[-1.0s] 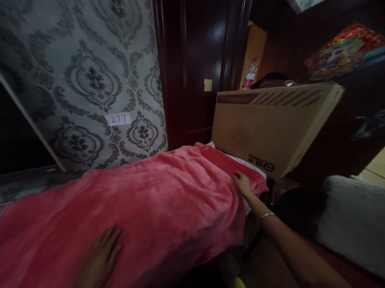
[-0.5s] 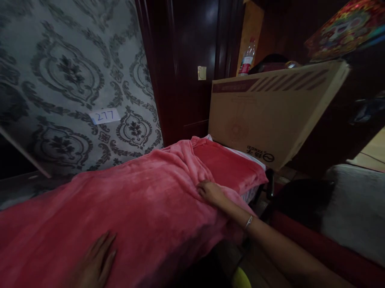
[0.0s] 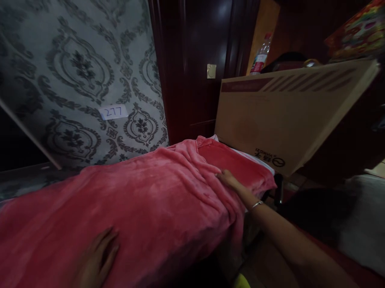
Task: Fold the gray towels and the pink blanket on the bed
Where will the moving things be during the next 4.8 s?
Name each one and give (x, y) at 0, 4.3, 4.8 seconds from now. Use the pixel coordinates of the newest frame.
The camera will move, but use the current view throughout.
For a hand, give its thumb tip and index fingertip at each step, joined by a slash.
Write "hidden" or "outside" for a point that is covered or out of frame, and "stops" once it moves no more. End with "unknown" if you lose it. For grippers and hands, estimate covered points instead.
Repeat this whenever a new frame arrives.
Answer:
pink fleece blanket: (135, 210) (161, 192) (160, 192)
left hand: (112, 247)/(116, 238) (156, 198)/(157, 189) (157, 200)/(161, 194)
right hand: (216, 175)/(215, 176) (261, 153)/(259, 148) (265, 164)/(266, 164)

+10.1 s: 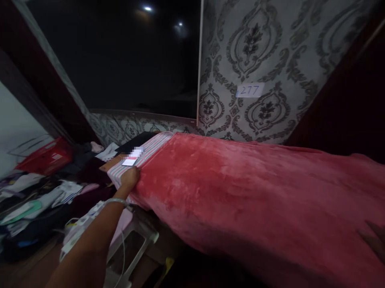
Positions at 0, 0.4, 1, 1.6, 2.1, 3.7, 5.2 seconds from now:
pink fleece blanket: (265, 196) (236, 189) (240, 188) (253, 184) (261, 186) (247, 187) (230, 176)
left hand: (139, 169)/(137, 173) (165, 159)/(164, 154) (183, 162)/(182, 155) (252, 167)/(251, 159) (247, 155)/(246, 148) (228, 146)/(222, 140) (184, 137)/(181, 133)

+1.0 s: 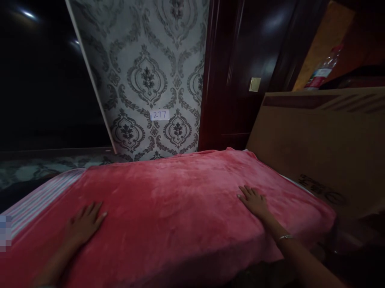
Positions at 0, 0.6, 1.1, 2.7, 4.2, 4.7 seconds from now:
pink fleece blanket: (174, 210) (184, 199) (192, 196) (182, 203) (167, 199) (167, 201)
left hand: (102, 212)/(100, 202) (179, 184)/(179, 175) (176, 173)/(174, 166) (158, 170)/(152, 165) (104, 175)/(100, 171) (104, 182)/(100, 177)
right hand: (240, 195)/(240, 187) (194, 183)/(192, 175) (228, 164)/(228, 159) unknown

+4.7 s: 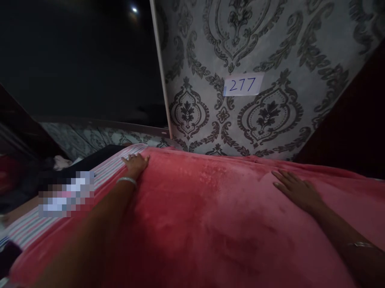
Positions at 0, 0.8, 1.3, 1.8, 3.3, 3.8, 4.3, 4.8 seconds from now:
pink fleece blanket: (223, 220) (235, 246) outside outside (241, 255) (242, 226) (294, 251) (298, 240)
left hand: (157, 162)/(154, 156) (115, 200)/(118, 186) (80, 230)/(92, 209) (101, 254)/(116, 229) (200, 262)/(202, 226) unknown
right hand: (278, 183)/(273, 172) (258, 242)/(250, 214) (266, 275)/(262, 240) outside outside unknown

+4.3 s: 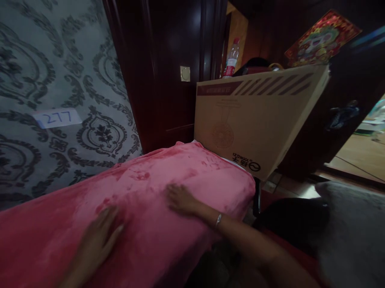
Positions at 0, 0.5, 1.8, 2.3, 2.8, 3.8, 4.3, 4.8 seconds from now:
pink fleece blanket: (123, 218) (140, 207) (151, 202) (152, 197) (143, 204) (136, 223) (123, 226) (104, 236)
right hand: (169, 204)/(165, 191) (210, 165)/(212, 160) (187, 161)/(187, 156) (187, 152)/(187, 148) (189, 150)/(190, 152) (159, 179)/(159, 173) (161, 180)/(160, 174) (137, 189)/(137, 184)

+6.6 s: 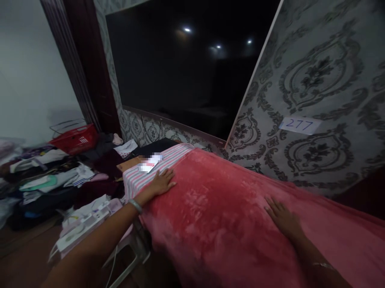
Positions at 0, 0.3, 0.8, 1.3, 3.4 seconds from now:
pink fleece blanket: (253, 224) (260, 236) (282, 260) (289, 270) (301, 284)
left hand: (177, 184)/(177, 174) (173, 201)/(174, 189) (151, 197)/(151, 186) (142, 198)/(141, 203) (138, 221)/(133, 227)

